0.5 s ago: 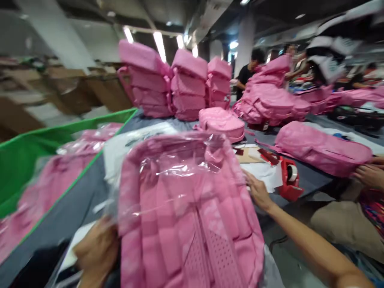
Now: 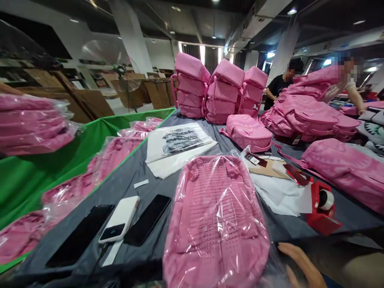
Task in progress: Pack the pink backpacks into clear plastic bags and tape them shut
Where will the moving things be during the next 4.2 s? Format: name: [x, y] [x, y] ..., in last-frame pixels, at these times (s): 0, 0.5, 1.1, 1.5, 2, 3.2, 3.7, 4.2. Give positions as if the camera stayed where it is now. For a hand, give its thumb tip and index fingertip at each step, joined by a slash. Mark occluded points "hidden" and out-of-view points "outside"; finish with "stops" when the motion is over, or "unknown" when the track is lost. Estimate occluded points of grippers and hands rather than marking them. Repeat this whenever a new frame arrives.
pink backpack: [215, 224] [215, 219] [217, 171] stops
clear plastic bag: [215, 224] [215, 219] [210, 181] [210, 181] [210, 181] [210, 181] [220, 173] [216, 174]
hang tags with translucent sheet: hidden hidden [238, 229] [245, 215] [254, 215] [255, 241] [247, 193] hidden
right hand: [283, 261]/[274, 253] [252, 223]/[254, 235] [253, 230]/[256, 224] [254, 227]/[246, 218] [264, 225]/[256, 216] [278, 233]/[271, 218] [270, 179]/[261, 175] [277, 221]/[274, 213]

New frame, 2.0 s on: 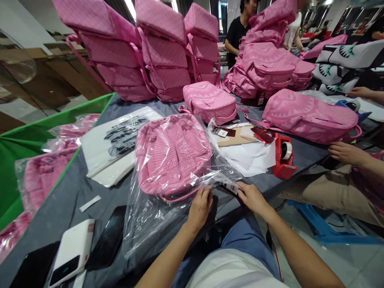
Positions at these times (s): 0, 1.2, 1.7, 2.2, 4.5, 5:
clear plastic bag: [173, 170] [173, 170] [175, 161] [176, 162] [182, 166] [173, 167]
hang tags with translucent sheet: [227, 186] [226, 211] [214, 170] hidden hidden hidden
left hand: [211, 193]/[214, 185] [215, 201]/[229, 197] [215, 162]/[216, 159] [231, 180]/[233, 173] unknown
right hand: [238, 191]/[231, 186] [247, 196]/[239, 185] [228, 152]/[219, 150] [247, 185]/[244, 179] [243, 188]/[246, 192] [243, 187]/[245, 193]

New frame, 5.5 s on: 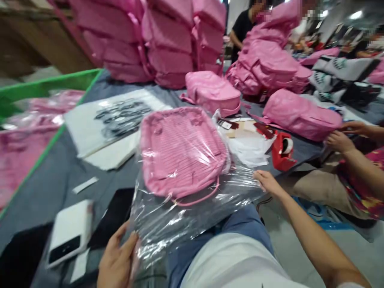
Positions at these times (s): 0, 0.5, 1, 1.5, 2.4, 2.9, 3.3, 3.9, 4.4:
clear plastic bag: [186, 172] [189, 170] [187, 161] [186, 163] [188, 160] [181, 162] stops
piece of clear tape: hidden hidden hidden hidden hidden hidden [292, 163] [229, 168] [217, 160]
left hand: [135, 233]/[130, 225] [131, 254]/[149, 242] [128, 216]/[139, 218] [204, 191]/[196, 186] [199, 181]/[191, 192] [201, 182]/[192, 193] unknown
right hand: [250, 170]/[252, 178] [260, 186]/[255, 185] [246, 154]/[244, 161] [244, 155]/[244, 162] [244, 158]/[247, 166] [295, 152]/[294, 160] [293, 157]/[295, 164] [231, 171]/[238, 172] [211, 165]/[216, 161]

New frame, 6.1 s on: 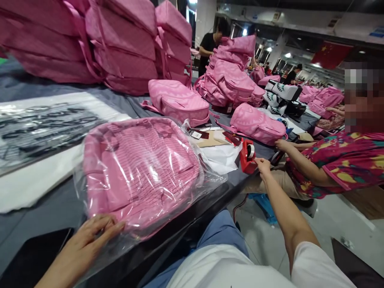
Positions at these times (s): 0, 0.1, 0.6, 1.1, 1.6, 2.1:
clear plastic bag: [143, 178] [140, 179] [144, 181] [145, 173] [149, 173] [151, 172]
piece of clear tape: [254, 158] [254, 159] [233, 178] [119, 212] [124, 209] [127, 213]
left hand: [122, 222]/[108, 240] [121, 224]/[107, 241] [122, 224]/[108, 242] [125, 220]/[109, 235] [123, 219]/[109, 234] [133, 224]/[105, 239]
right hand: [252, 153]/[254, 160] [255, 155]/[257, 160] [234, 164]/[242, 172] [126, 226]/[135, 209] [131, 216]/[139, 205] [136, 209]/[134, 201]

